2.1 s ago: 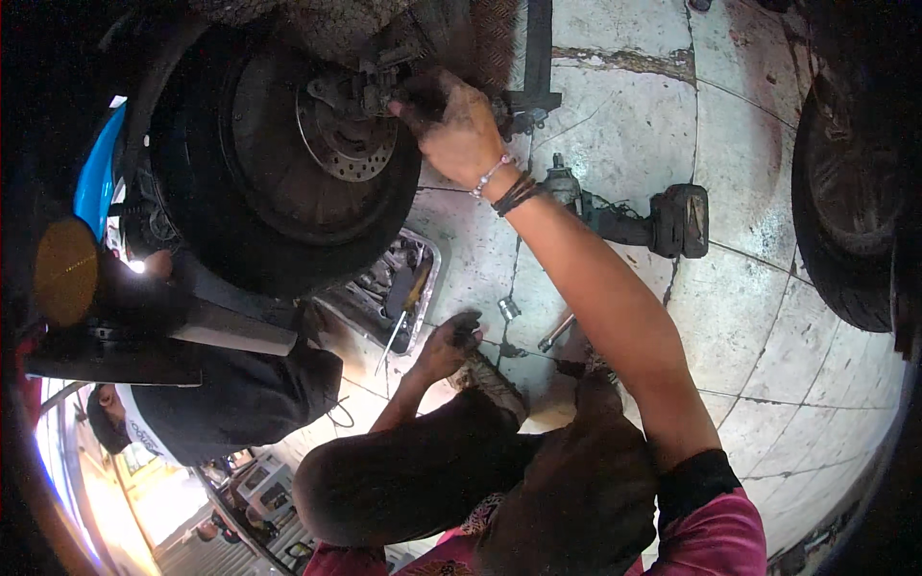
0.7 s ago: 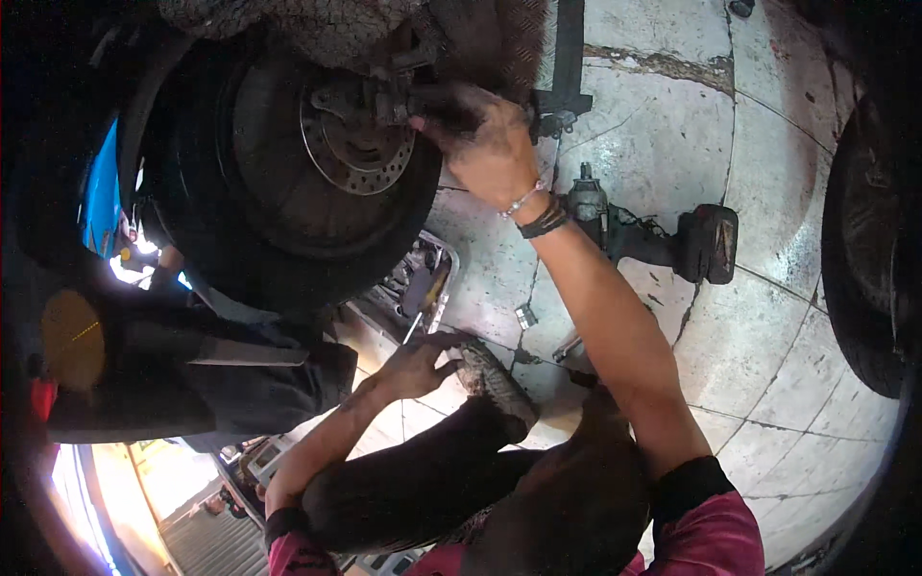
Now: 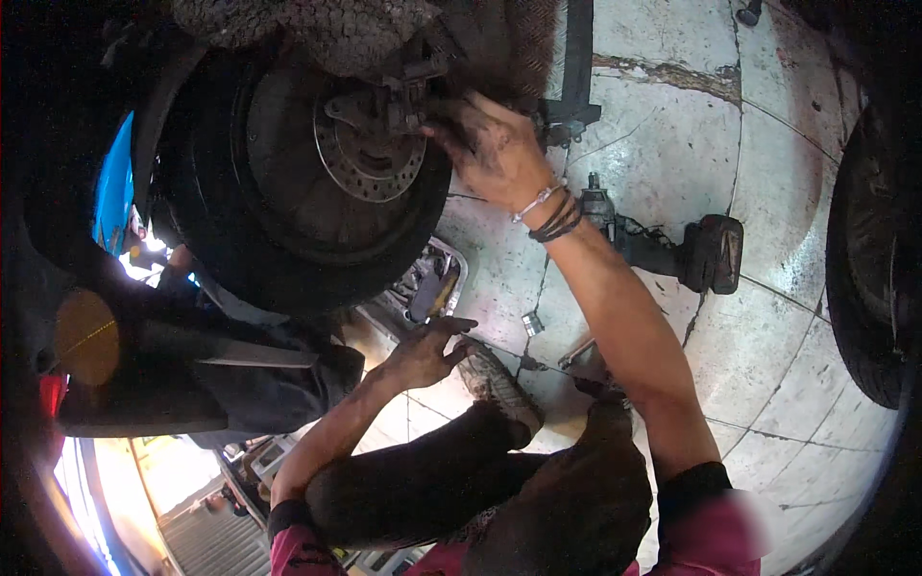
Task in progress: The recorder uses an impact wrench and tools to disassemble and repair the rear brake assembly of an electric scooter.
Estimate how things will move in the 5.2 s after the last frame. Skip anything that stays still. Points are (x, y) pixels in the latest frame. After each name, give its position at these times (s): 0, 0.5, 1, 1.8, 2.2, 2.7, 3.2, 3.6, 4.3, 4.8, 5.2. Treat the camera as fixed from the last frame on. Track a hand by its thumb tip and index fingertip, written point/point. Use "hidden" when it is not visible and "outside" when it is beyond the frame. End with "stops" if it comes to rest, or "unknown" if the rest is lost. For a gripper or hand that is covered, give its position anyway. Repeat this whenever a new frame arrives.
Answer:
cordless impact wrench: (645, 248) (645, 248) (619, 258) (598, 318) (610, 314) (600, 275) (531, 161) (534, 152) (548, 156) (532, 157) (532, 165)
short chrome socket: (532, 324) (532, 324) (548, 288) (522, 220) (508, 210) (526, 199) (448, 122) (449, 113) (453, 122) (435, 123) (442, 125)
left hand: (471, 346)/(472, 322) (480, 349)/(483, 330) (557, 289)/(545, 275) (504, 187)/(536, 189) (488, 180)/(518, 178) (503, 177)/(528, 169) (436, 131)/(466, 110) (438, 123)/(471, 103) (455, 121)/(481, 107) (437, 118)/(470, 102) (435, 127)/(466, 109)
right hand: (438, 130)/(437, 106) (530, 221)/(510, 181) (636, 258)/(629, 213) (614, 308)/(611, 266) (599, 326)/(592, 293) (567, 302)/(571, 272) (546, 198)/(556, 192) (555, 185)/(559, 162) (559, 185)/(561, 150) (543, 187)/(551, 149) (556, 180)/(560, 152)

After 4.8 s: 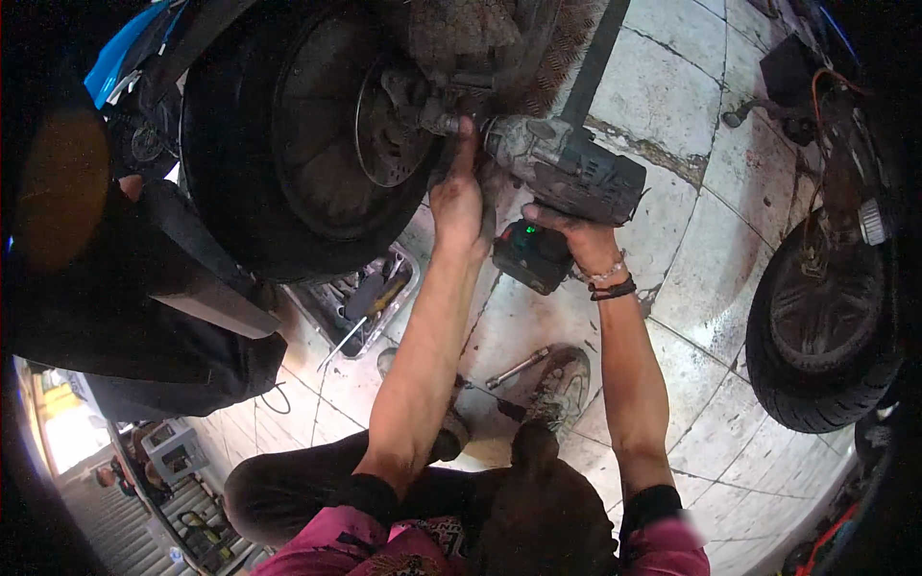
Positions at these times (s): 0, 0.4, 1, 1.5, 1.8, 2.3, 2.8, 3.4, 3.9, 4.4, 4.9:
cordless impact wrench: (562, 184) (559, 191) (574, 344) (619, 346) (617, 342) (590, 370) (589, 354) (634, 223) (622, 212) (624, 199) (631, 191)
short chrome socket: (465, 127) (475, 131) (461, 178) hidden hidden hidden hidden hidden hidden hidden hidden
chrome socket extension bar: (519, 367) (519, 367) (519, 367) (526, 359) (533, 314) (524, 246) (508, 223) (532, 121) (528, 126) (518, 124) (511, 125)
left hand: (463, 124)/(489, 120) (461, 130)/(484, 124) (467, 171)/(498, 165) (525, 365)/(517, 338) (533, 304)/(531, 311) (511, 209)/(530, 216) (515, 206)/(533, 225) (561, 121)/(557, 139) (569, 123)/(570, 147) (559, 116)/(568, 133) (558, 125)/(570, 152)
right hand: (528, 213)/(541, 183) (543, 210)/(551, 188) (597, 321)/(588, 298) (610, 345)/(614, 316) (579, 367)/(601, 329) (618, 344)/(611, 316) (600, 341)/(604, 323) (611, 237)/(616, 220) (623, 221)/(626, 203) (622, 209)/(627, 196) (628, 206)/(641, 177)

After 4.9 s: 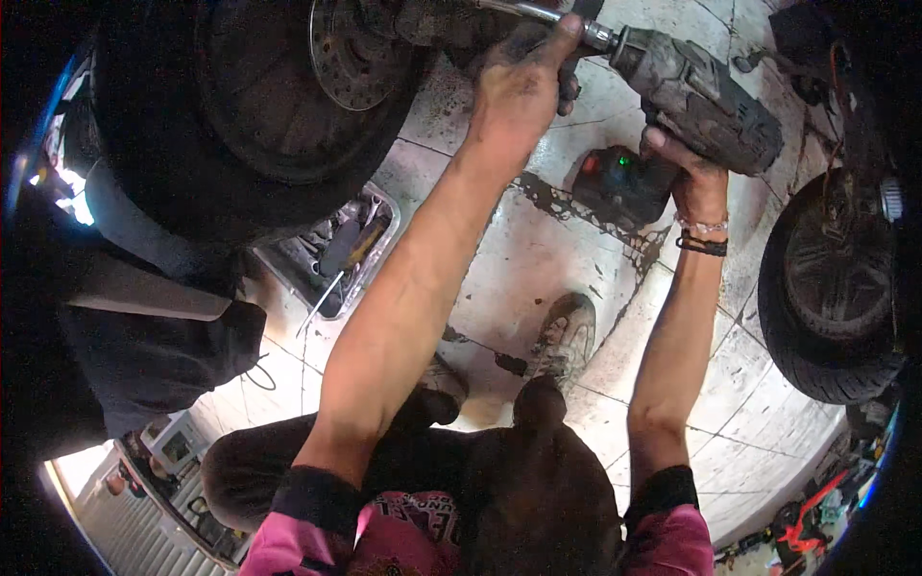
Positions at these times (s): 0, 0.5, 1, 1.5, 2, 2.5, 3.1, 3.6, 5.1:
cordless impact wrench: (684, 118) (669, 282) (692, 286) (702, 306) stops
short chrome socket: hidden (508, 269) (488, 298) stops
chrome socket extension bar: (545, 14) (587, 228) (609, 237) (626, 258) stops
brake caliper with hose: (514, 59) (514, 59) (512, 54) (542, 119) (329, 119) (580, 103) (268, 81) (292, 75) (341, 49)
left hand: (587, 35)/(596, 70) (514, 274)/(519, 256) (526, 90)/(482, 68) (510, 116)/(467, 95) (455, 165)/(382, 121) (412, 189)/(382, 128) (324, 178)/(311, 153) (304, 185)/(333, 161) (366, 322)/(374, 299)
right hand: (654, 140)/(667, 111) (664, 278)/(663, 267) (661, 268)/(680, 257) (495, 160)/(513, 101) (475, 140)/(460, 116) (606, 149)/(563, 108) (309, 127)/(338, 82) (325, 135)/(368, 46) (544, 194)/(551, 182)

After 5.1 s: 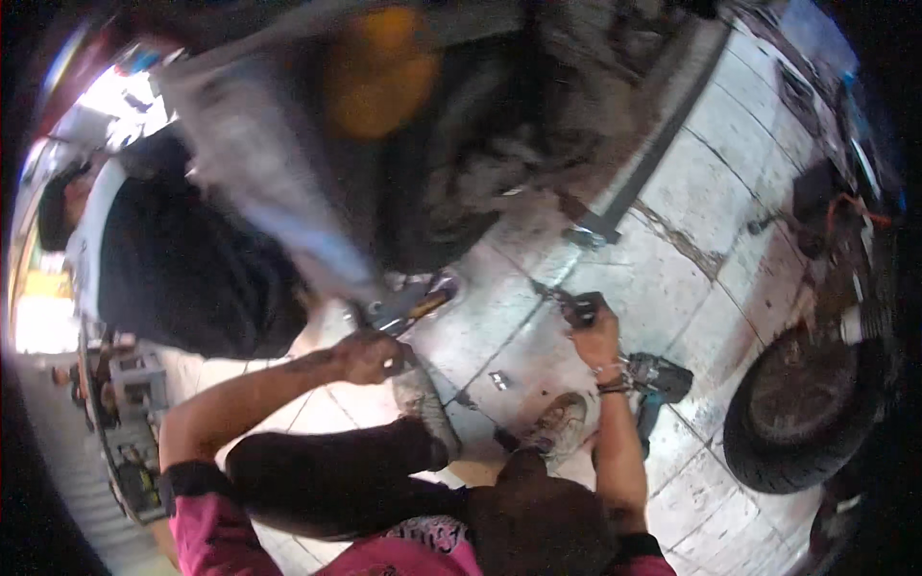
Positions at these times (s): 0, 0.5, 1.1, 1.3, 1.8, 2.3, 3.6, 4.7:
left hand: (402, 362)/(415, 347) (346, 280)/(337, 271) (348, 267)/(335, 246) (350, 261)/(341, 248) (354, 279)/(355, 272) (447, 333)/(459, 310) (443, 189)/(475, 226) (470, 167)/(507, 203)
right hand: (567, 306)/(574, 299) (500, 362)/(494, 344) (503, 367)/(503, 341) (511, 371)/(512, 343) (492, 376)/(487, 355) (536, 330)/(538, 319) (540, 186)/(543, 162) (516, 175)/(512, 154)

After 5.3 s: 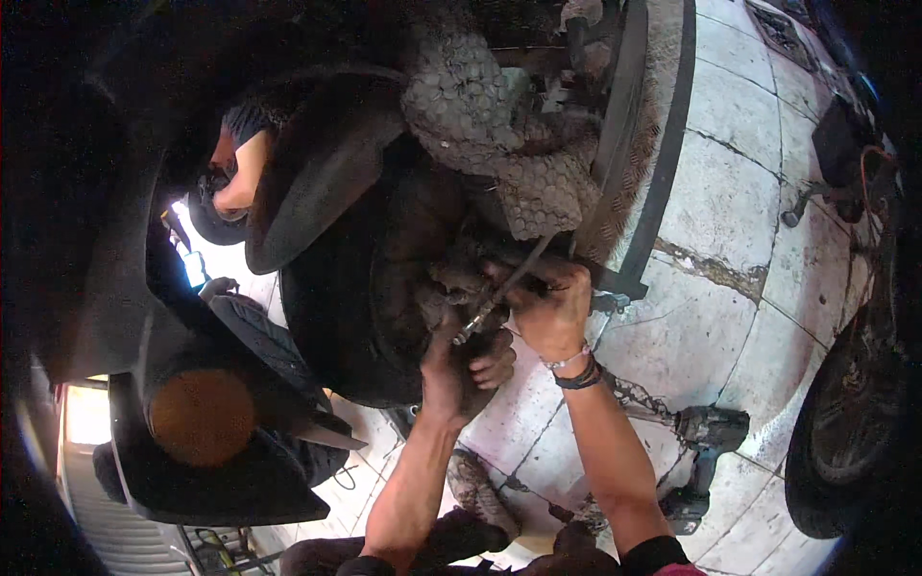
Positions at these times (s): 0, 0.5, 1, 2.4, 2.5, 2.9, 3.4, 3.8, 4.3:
left hand: (431, 303)/(498, 322) (412, 298)/(501, 311) (416, 302)/(498, 323) (421, 308)/(499, 328) (419, 309)/(500, 326) (470, 349)/(517, 340) (451, 370)/(451, 348) (431, 356)/(424, 322) (445, 347)/(418, 327)
right hand: (509, 279)/(489, 261) (510, 285)/(490, 264) (506, 289)/(506, 280) (502, 279)/(491, 254) (504, 273)/(501, 252) (530, 383)/(531, 368) (510, 332)/(518, 316) (507, 315)/(517, 299) (505, 297)/(508, 280)

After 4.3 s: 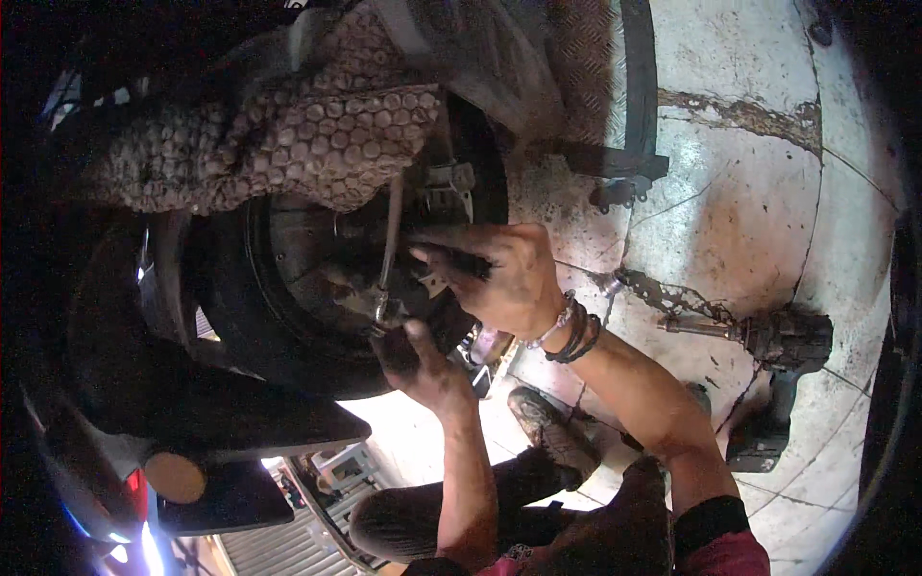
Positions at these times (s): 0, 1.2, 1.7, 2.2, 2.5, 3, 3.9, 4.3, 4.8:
cordless impact wrench: (782, 367) (782, 367) (782, 367) (782, 367) (782, 367) (787, 376) (729, 338) (722, 302) (705, 295)
chrome socket extension bar: (700, 327) (700, 327) (700, 327) (700, 327) (700, 327) (713, 304) (535, 199) (510, 202) (494, 211)
left hand: (402, 324)/(389, 303) (397, 322)/(387, 299) (394, 322)/(387, 298) (393, 322)/(392, 298) (392, 318)/(391, 288) (496, 327)/(481, 308) (529, 282)/(565, 241) (514, 261)/(548, 227) (497, 253)/(528, 229)
right hand: (434, 255)/(426, 236) (438, 255)/(429, 233) (451, 259)/(436, 235) (461, 265)/(435, 234) (439, 255)/(483, 234) (786, 395)/(804, 374) (669, 373)/(685, 320) (672, 347)/(682, 305) (660, 349)/(658, 270)

